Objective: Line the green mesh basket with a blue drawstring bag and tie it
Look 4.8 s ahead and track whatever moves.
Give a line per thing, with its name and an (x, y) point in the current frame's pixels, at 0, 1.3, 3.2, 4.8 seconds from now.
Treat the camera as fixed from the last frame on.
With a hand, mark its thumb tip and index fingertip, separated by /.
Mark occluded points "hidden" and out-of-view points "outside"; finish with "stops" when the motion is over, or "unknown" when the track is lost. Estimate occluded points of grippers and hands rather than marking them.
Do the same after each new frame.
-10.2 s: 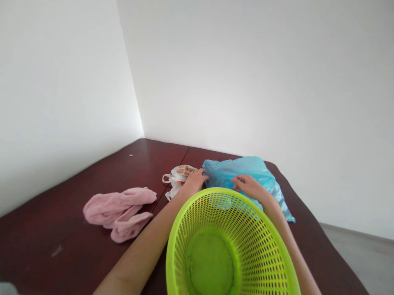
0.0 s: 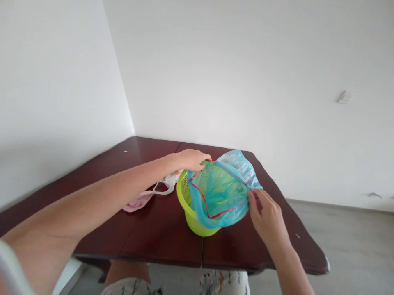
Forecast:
blue drawstring bag: (219, 193) (208, 193) (211, 187) (198, 201)
green mesh basket: (203, 206) (208, 202) (213, 193) (199, 197)
left hand: (204, 167)/(211, 163) (168, 184)/(174, 196) (229, 223)/(209, 217) unknown
right hand: (249, 194)/(246, 197) (229, 225)/(221, 215) (195, 191)/(204, 192) (231, 187)/(230, 179)

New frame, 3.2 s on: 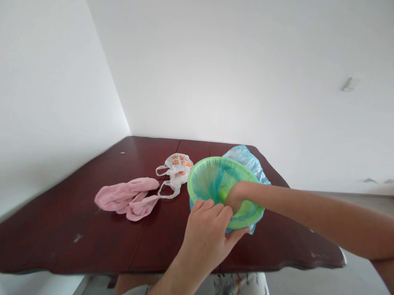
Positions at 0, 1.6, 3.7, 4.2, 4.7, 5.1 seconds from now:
blue drawstring bag: (223, 188) (207, 202) stops
white plastic bag with orange print: (177, 170) hidden hidden (215, 204) (220, 200) (216, 200)
right hand: (205, 193)/(214, 193) (238, 184)/(237, 176) (239, 176)/(239, 172) stops

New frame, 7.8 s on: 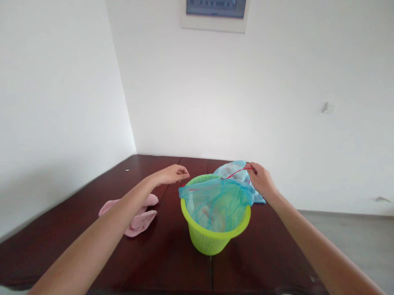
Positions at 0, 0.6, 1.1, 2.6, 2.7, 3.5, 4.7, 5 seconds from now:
blue drawstring bag: (217, 203) (212, 195) (214, 195) (212, 205) (213, 221) (202, 288) (207, 250) (218, 238)
left hand: (195, 176)/(188, 180) (194, 164)/(188, 165) (190, 137)/(191, 129) (192, 118)/(168, 105) (216, 124)/(190, 101) (251, 206)/(218, 205) (217, 191)/(235, 181) (215, 232)/(239, 211)
right hand: (245, 167)/(245, 172) (242, 154)/(241, 158) (252, 151)/(256, 140) (283, 140)/(280, 141) (268, 144)/(275, 146) (227, 192)/(223, 172) (217, 188)/(201, 190) (223, 169)/(224, 186)

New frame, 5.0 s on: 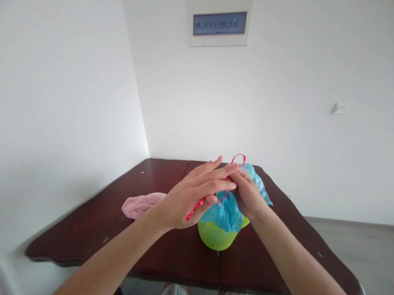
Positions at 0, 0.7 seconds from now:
blue drawstring bag: (222, 211) (214, 196)
left hand: (219, 205)/(238, 195) (197, 209)/(195, 190)
right hand: (227, 165)/(228, 181) (214, 183)/(213, 186)

